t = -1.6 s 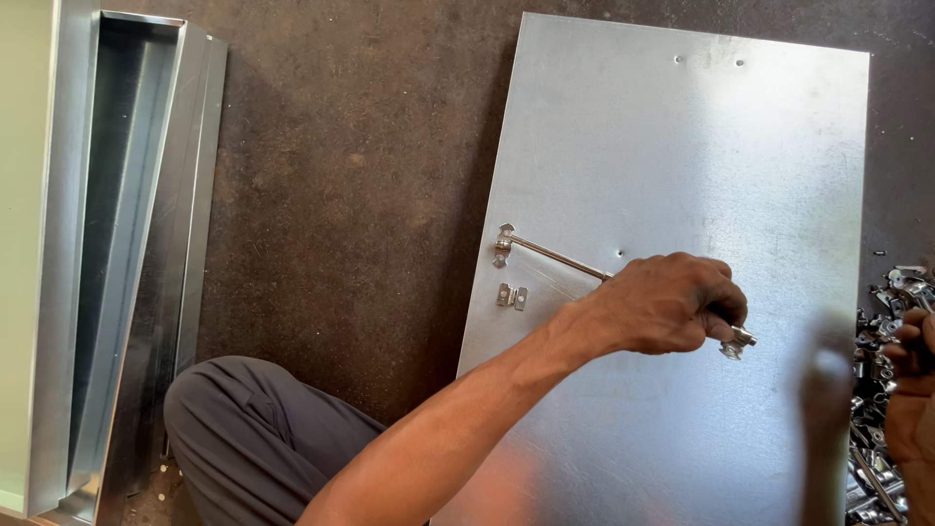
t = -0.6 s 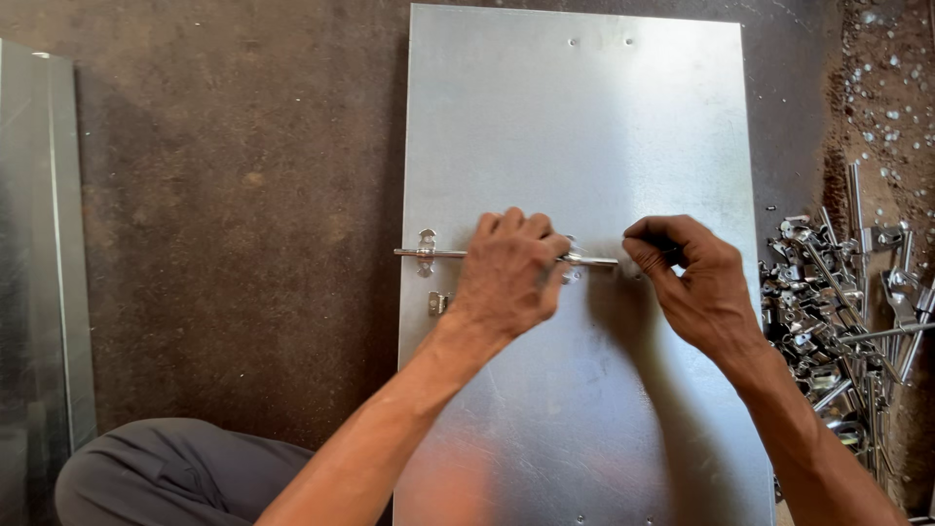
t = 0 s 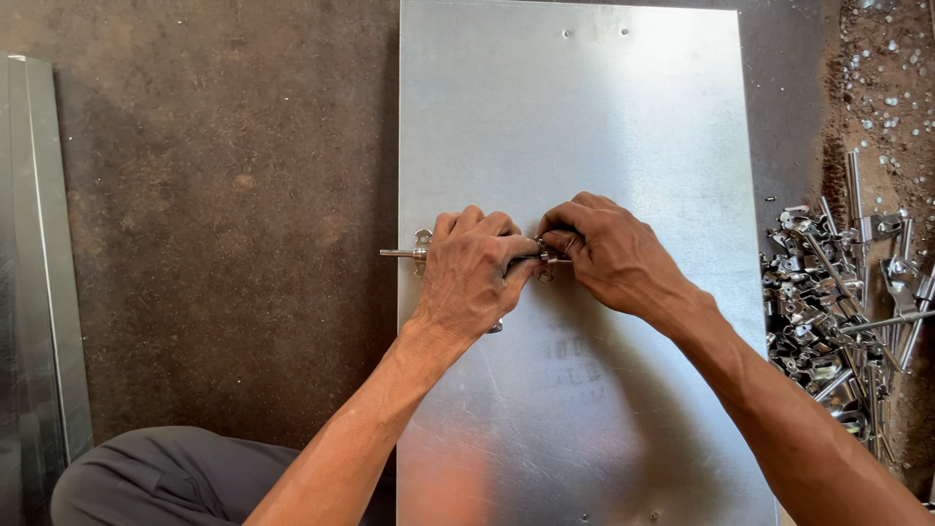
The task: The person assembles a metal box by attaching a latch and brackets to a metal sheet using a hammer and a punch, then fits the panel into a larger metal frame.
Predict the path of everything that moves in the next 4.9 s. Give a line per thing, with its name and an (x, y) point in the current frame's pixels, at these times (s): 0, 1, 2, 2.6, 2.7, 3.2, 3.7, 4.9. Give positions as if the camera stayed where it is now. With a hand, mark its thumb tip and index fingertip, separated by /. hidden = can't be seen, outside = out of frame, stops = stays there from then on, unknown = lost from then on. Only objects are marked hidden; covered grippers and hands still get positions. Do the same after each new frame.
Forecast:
metal door panel with green inside: (577, 263) (577, 263) (577, 263) (577, 263) (577, 263) (577, 263) (575, 303) (568, 281)
steel sliding bolt latch: (489, 257) (493, 256) (497, 256) (496, 253) (496, 253) (495, 253) (481, 260) (592, 470)
left hand: (539, 267)/(535, 253) (537, 268)/(531, 249) (543, 267)/(545, 257) (543, 265)/(550, 254) (541, 265)/(547, 253) (542, 266)/(549, 253) (444, 328)/(404, 264) outside
right hand: (555, 232)/(553, 239) (556, 233)/(557, 239) (571, 276)/(561, 268) (562, 267)/(605, 237) (560, 267)/(604, 234) (566, 272)/(586, 247) (554, 274)/(544, 249) (623, 388)/(584, 358)

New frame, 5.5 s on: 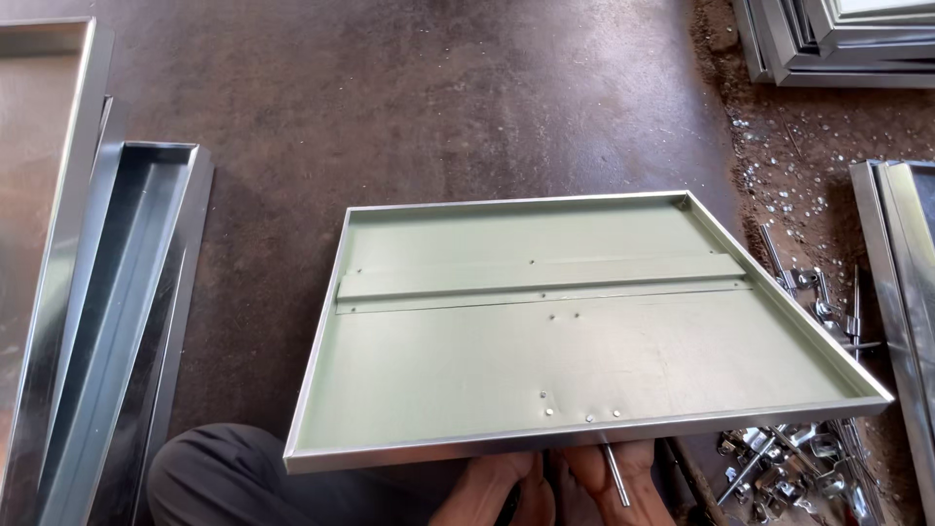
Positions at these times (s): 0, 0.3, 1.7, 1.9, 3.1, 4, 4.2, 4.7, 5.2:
metal door panel with green inside: (548, 321) (545, 320) (512, 249) (506, 265) (512, 261) (518, 271) (521, 262) (546, 275) (563, 267)
steel sliding bolt latch: (615, 473) (605, 473) (532, 410) (537, 428) (531, 423) (537, 434) (543, 423) (589, 433) (601, 425)
wooden-handled hammer: hidden hidden (665, 425) (685, 465) (597, 346) (616, 343) (809, 501) (713, 328) (743, 313)
left hand: (531, 444)/(529, 415) (530, 442)/(528, 412) (462, 297)/(494, 291) (467, 315)/(498, 308) (473, 311)/(502, 303) (476, 314)/(502, 306) (478, 316)/(504, 308) (506, 328)/(531, 320) (516, 351)/(540, 344)
right hand: (640, 388)/(584, 376) (639, 389)/(573, 375) (647, 418)/(671, 399) (704, 510)/(731, 484) (628, 411)/(621, 431) (622, 403)/(619, 418) (626, 410)/(623, 416) (693, 409)/(718, 395) (709, 396)/(729, 384)

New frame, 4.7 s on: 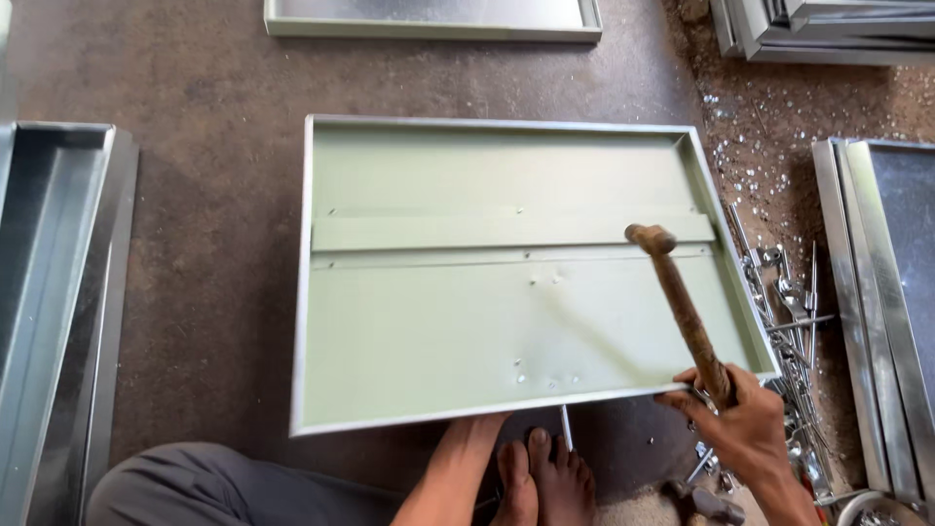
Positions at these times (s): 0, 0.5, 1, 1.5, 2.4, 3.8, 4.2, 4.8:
metal door panel with green inside: (519, 266) (536, 257) (528, 258) (542, 243) (542, 243) outside outside outside
steel sliding bolt latch: (565, 425) (577, 416) (571, 416) (567, 405) (567, 405) outside outside hidden
wooden-handled hammer: (684, 314) (711, 298) (691, 301) (616, 321) (794, 240) (657, 418) stops
left hand: (478, 322)/(504, 312) (489, 345)/(513, 336) (559, 414)/(546, 340) (503, 383)/(562, 319) (502, 383)/(563, 317) outside (698, 301)/(719, 290) (595, 295)/(606, 283)
right hand: (666, 396)/(689, 380) (680, 382)/(699, 368) (662, 378)/(685, 361) (631, 407)/(619, 419) (589, 377)/(588, 391) outside outside (926, 312)/outside

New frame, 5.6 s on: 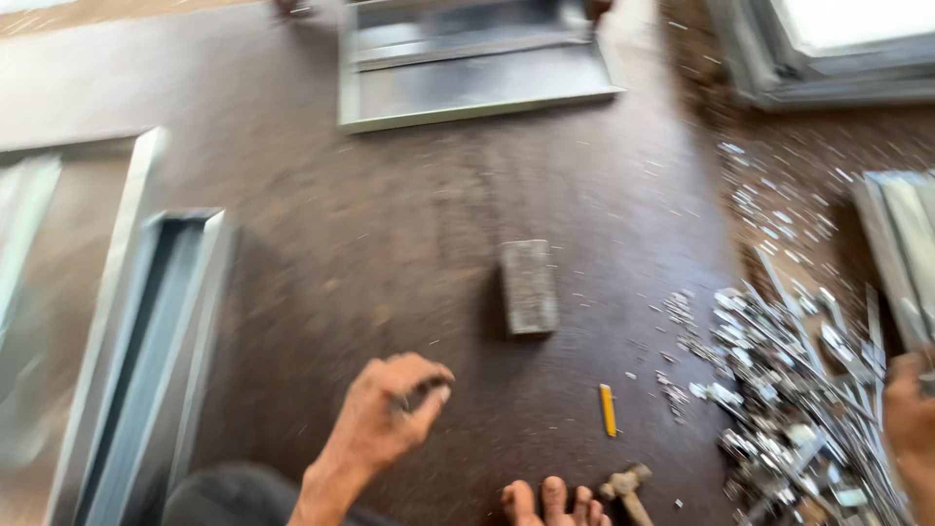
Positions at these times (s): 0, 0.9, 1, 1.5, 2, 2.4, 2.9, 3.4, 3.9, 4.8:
wooden-handled hammer: (631, 500) (631, 500) (631, 500) (631, 500) (631, 500) (631, 500) (631, 500) (631, 500) (631, 500) outside
rectangular iron block: (529, 288) (537, 323) (527, 344) hidden hidden hidden hidden hidden hidden hidden
scratched shiny metal panel: (58, 307) outside outside (426, 228) (519, 288) (484, 288) stops
left hand: (445, 395)/(448, 379) (209, 302)/(190, 287) (226, 257)/(206, 247) (437, 223)/(422, 231) (412, 375)/(406, 364) (515, 420)/(514, 416) (725, 461)/(716, 454) (670, 424)/(660, 437) (639, 426)/(648, 415) (597, 430)/(596, 426)
right hand: (879, 389)/(901, 389) (538, 348)/(558, 278) (548, 369)/(540, 308) (545, 404)/(574, 341) (683, 391)/(679, 384) (795, 470)/(803, 454) (806, 418)/(829, 414) (804, 417)/(821, 410) (669, 456)/(674, 445) outside/(720, 524)

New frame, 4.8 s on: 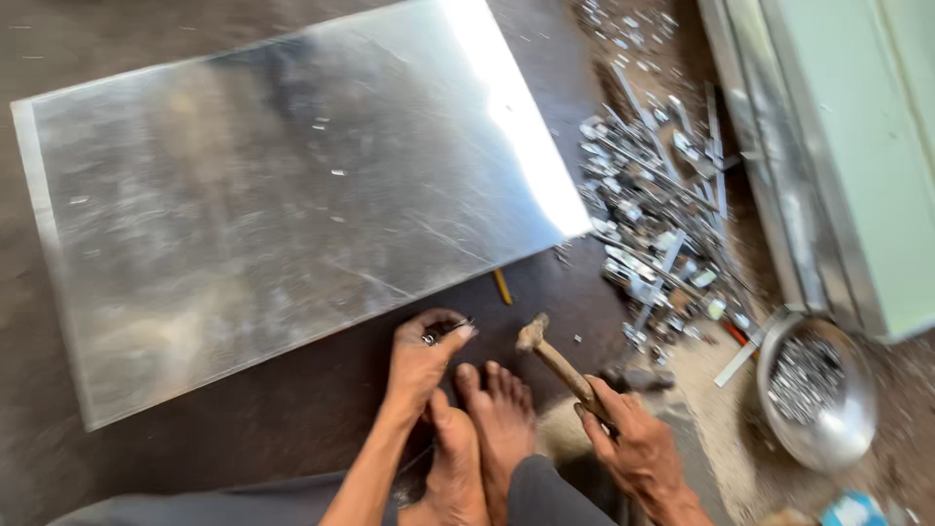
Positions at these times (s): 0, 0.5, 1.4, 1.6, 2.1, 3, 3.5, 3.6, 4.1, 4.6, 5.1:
wooden-handled hammer: (577, 384) (608, 421) stops
scratched shiny metal panel: (292, 205) (292, 205) (343, 191) (333, 188) (282, 209) (251, 205) stops
steel sliding bolt latch: hidden hidden hidden hidden hidden hidden (651, 280) (633, 235) (449, 260) (453, 274) (415, 355)
small steel guide bracket: hidden hidden (345, 309) (345, 309) (345, 309) (345, 309) (345, 309) (333, 324) (311, 334) (329, 324) (422, 377)
left hand: (466, 329)/(464, 324) (566, 312)/(561, 335) (110, 292)/(44, 307) (98, 294)/(118, 328) (86, 311)/(116, 345) (346, 287)/(335, 253) (325, 317)/(320, 285) (330, 325)/(322, 298) (334, 365)/(325, 344) (348, 340)/(336, 321) (300, 249)/(270, 215)
right hand: (581, 409)/(590, 371) (642, 349)/(648, 333) (568, 235)/(591, 227) (553, 231)/(566, 219) (562, 258)/(568, 256) (619, 300)/(631, 273) (678, 275)/(702, 283) (678, 222)/(690, 249) (471, 287)/(462, 295) (461, 326)/(452, 308) (460, 349)/(441, 339)

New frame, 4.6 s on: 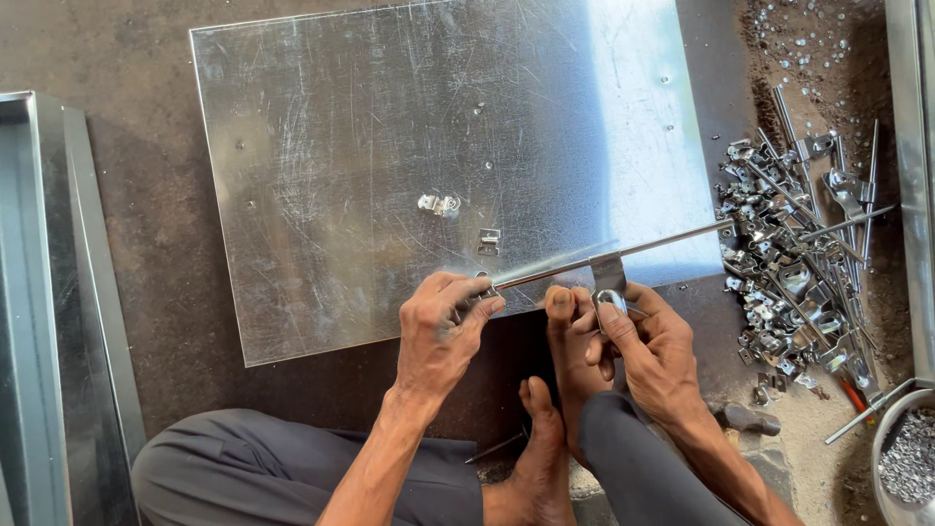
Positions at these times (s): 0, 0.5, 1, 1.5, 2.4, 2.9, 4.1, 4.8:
steel sliding bolt latch: (606, 257) (546, 328) (504, 360) (517, 328) (518, 256) (492, 279) (497, 280) (486, 280)
small steel guide bracket: (482, 285) (548, 350) (501, 386) (504, 348) (492, 270) (493, 299) (497, 296) (488, 298)
small steel guide bracket: (438, 205) (452, 205) (470, 237) (518, 270) (562, 220) (488, 231) (492, 195) (477, 199)
yellow pencil: (622, 295) (622, 295) (622, 295) (622, 295) hidden hidden hidden (614, 327)
left hand: (502, 303)/(490, 283) (471, 210)/(452, 173) (463, 235)/(457, 230) (494, 272)/(489, 268) (522, 305)/(521, 283) (479, 322)/(476, 289) (491, 189)/(467, 177) (451, 237)/(420, 179)
right hand: (609, 310)/(597, 289) (597, 330)/(572, 317) (541, 353)/(533, 361) (558, 333)/(543, 348) (551, 293)/(529, 275) (529, 277)/(515, 265) (538, 302)/(522, 264) (625, 342)/(637, 329)

